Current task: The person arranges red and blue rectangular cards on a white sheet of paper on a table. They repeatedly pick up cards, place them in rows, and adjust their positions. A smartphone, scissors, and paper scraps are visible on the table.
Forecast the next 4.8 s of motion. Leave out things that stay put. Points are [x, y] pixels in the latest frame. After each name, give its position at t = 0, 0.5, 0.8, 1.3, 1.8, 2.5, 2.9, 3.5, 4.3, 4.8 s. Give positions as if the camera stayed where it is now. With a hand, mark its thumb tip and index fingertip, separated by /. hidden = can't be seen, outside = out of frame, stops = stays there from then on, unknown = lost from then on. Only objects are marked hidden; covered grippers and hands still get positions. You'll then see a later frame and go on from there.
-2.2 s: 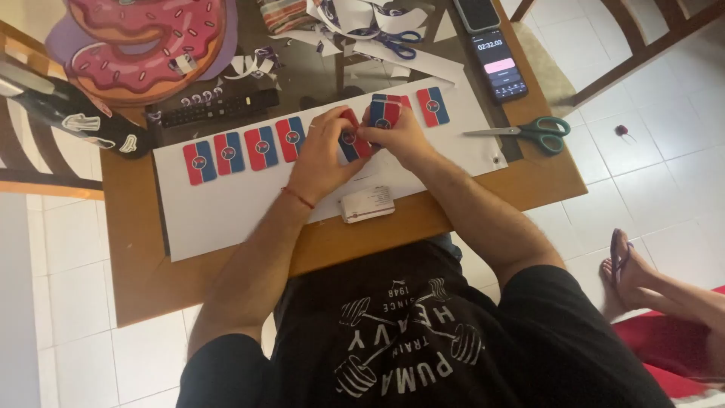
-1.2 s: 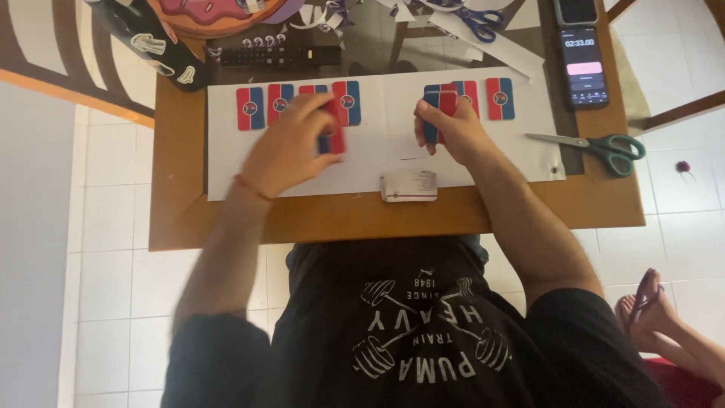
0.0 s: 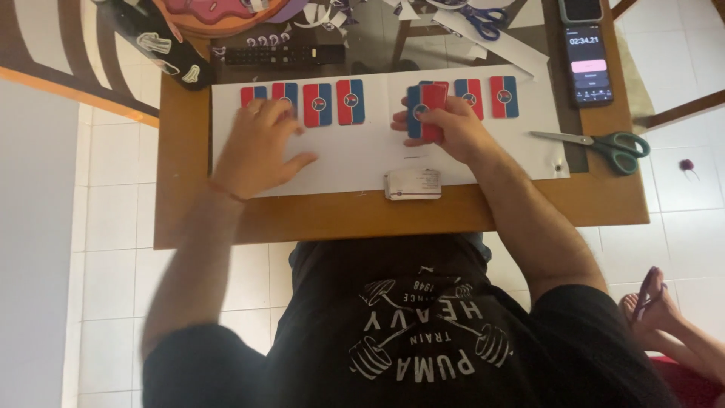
deck of red and blue cards: [426, 111] [447, 92] [464, 79] [443, 92] [463, 81] [453, 87] [445, 96] [457, 86] [446, 95] [459, 86]
stack of red and blue cards: hidden hidden [407, 107] [409, 112] [417, 108] [410, 114] [411, 121] [409, 116] [411, 122] [411, 116]
left hand: [315, 155]/[298, 134] [424, 94]/[416, 75] [404, 99]/[401, 88] [410, 83]/[409, 82] [413, 99]/[415, 84] [408, 108]/[403, 91] [426, 97]/[421, 78] [409, 105]/[405, 92] [420, 100]/[419, 84] [411, 109]/[406, 93]
right hand: [418, 117]/[403, 105] [423, 104]/[431, 90] [447, 82]/[451, 78] [427, 106]/[435, 89] [445, 86]/[446, 76] [439, 99]/[447, 81] [418, 116]/[428, 99] [443, 93]/[445, 80] [418, 116]/[425, 100] [445, 90]/[445, 79]

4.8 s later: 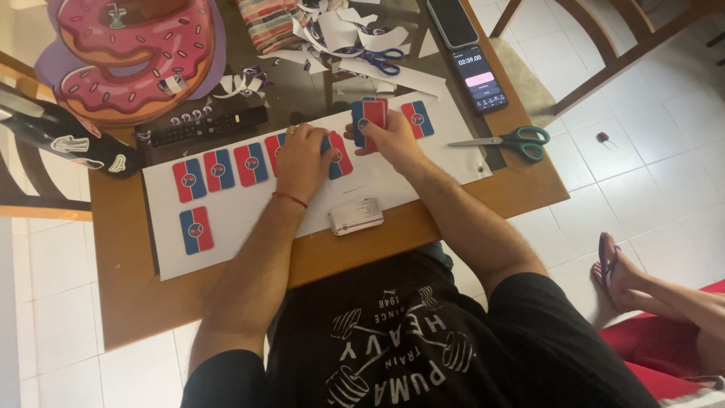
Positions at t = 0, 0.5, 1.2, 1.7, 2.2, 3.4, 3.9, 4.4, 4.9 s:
deck of red and blue cards: [369, 121] [358, 131] [369, 120] [364, 124] [356, 133] [357, 131] [355, 132] [362, 124] [360, 126]
left hand: [336, 149]/[328, 136] [331, 137]/[328, 132] [339, 145]/[335, 135] [338, 150]/[327, 140] [328, 130]/[327, 121] [335, 147]/[325, 135] [320, 127]/[327, 119] [335, 148]/[330, 135] [325, 131]/[324, 126]
right hand: [358, 127]/[356, 118] [349, 145]/[352, 129] [356, 134]/[359, 123] [352, 140]/[351, 123] [347, 151]/[347, 134] [351, 147]/[351, 130] [344, 155]/[346, 135] [355, 137]/[355, 124] [352, 143]/[353, 127]

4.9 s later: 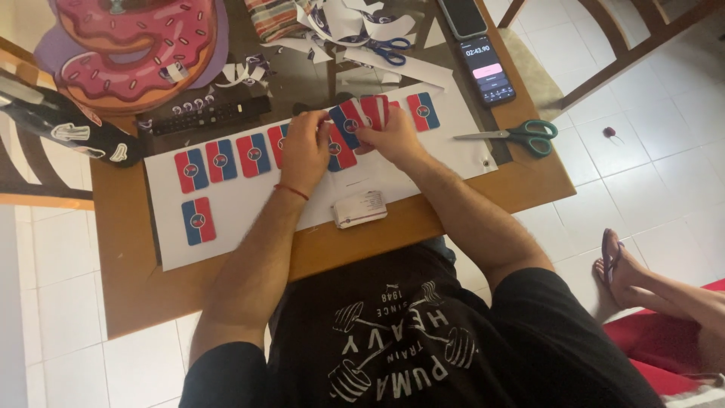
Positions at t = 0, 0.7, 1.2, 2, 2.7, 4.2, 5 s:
deck of red and blue cards: [365, 118] [367, 115] [361, 121] [383, 107] [368, 120] [371, 122] [364, 128]
left hand: [328, 123]/[328, 117] [331, 135]/[330, 122] [329, 118]/[330, 111] [342, 146]/[340, 143] [352, 136]/[336, 127] [352, 176]/[333, 121] [356, 172]/[341, 127]
right hand: [356, 136]/[357, 119] [358, 122]/[361, 109] [351, 131]/[355, 115] [370, 112]/[370, 100] [354, 137]/[355, 122] [367, 134]/[362, 136] [351, 152]/[352, 134]

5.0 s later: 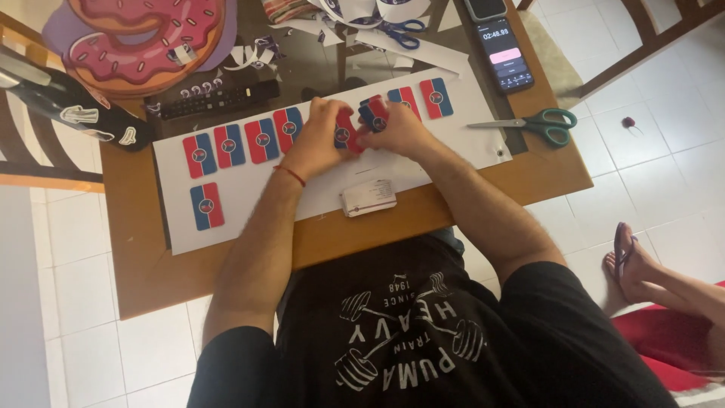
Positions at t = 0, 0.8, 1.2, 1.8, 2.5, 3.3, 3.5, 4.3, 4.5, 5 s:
deck of red and blue cards: [374, 114] [376, 112] [383, 108] [381, 115] [376, 119] [393, 93] [390, 94] [378, 105] [392, 96] [377, 105]
stack of red and blue cards: [346, 133] [353, 128] [352, 123] [279, 161] [238, 200] stops
stack of red and blue cards: hidden hidden hidden hidden hidden [347, 120] [345, 128] [348, 128] [344, 129] [346, 135]
left hand: [365, 159]/[351, 113] [355, 139]/[351, 99] [370, 144]/[348, 86] [290, 191]/[279, 166] [255, 224]/[238, 204] [344, 114]/[340, 97] [343, 123]/[337, 107] [347, 114]/[342, 103] [343, 118]/[340, 108] [346, 119]/[342, 109]
right hand: [361, 138]/[362, 121] [360, 134]/[364, 120] [366, 129]/[366, 114] [356, 118]/[361, 123] [356, 122]/[355, 122] [379, 98]/[375, 89] [379, 101]/[378, 89] [362, 121]/[366, 112] [377, 101]/[371, 91] [365, 118]/[367, 103]

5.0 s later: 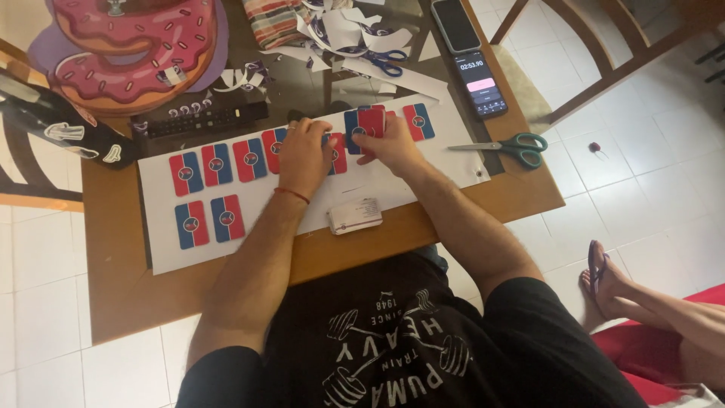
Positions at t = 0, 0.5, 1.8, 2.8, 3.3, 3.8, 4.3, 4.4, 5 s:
deck of red and blue cards: [365, 127] [363, 132] [364, 132] [363, 129] [381, 116] [367, 127] [377, 120] [382, 115] [369, 123]
left hand: [335, 139]/[331, 130] [341, 137]/[339, 128] [344, 136]/[340, 125] [337, 133]/[335, 130] [332, 134]/[333, 126] [337, 128]/[336, 132] [338, 134]/[336, 133] [333, 143]/[335, 142] [331, 169]/[331, 164]
right hand: [353, 139]/[355, 124] [342, 150]/[348, 142] [342, 148]/[347, 138] [354, 137]/[356, 123] [368, 120]/[363, 112] [351, 135]/[358, 124] [351, 126]/[356, 123] [362, 116]/[363, 115] [361, 131]/[352, 120]

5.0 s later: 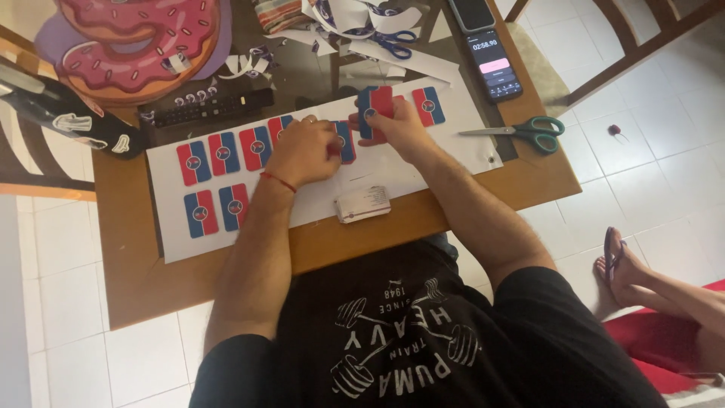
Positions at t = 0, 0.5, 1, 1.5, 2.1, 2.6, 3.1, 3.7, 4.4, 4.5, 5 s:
deck of red and blue cards: [375, 110] [368, 120] [373, 110] [369, 114] [378, 110] [373, 113] [371, 118] [373, 114] [360, 130] [361, 129] [377, 115]
left hand: [337, 158]/[337, 153] [351, 124]/[339, 123] [341, 127]/[331, 123] [337, 112]/[330, 114] [333, 121]/[332, 111] [336, 128]/[329, 119] [342, 124]/[343, 112] [337, 136]/[328, 120] [349, 125]/[341, 115] [346, 124]/[338, 114] [336, 138]/[328, 127]
right hand: [368, 118]/[358, 106] [348, 144]/[349, 127] [362, 121]/[362, 108] [357, 130]/[359, 115] [368, 114]/[362, 103] [360, 123]/[364, 110] [352, 127]/[356, 117] [362, 125]/[365, 112] [352, 136]/[349, 134] [354, 134]/[349, 134] [371, 117]/[359, 112]

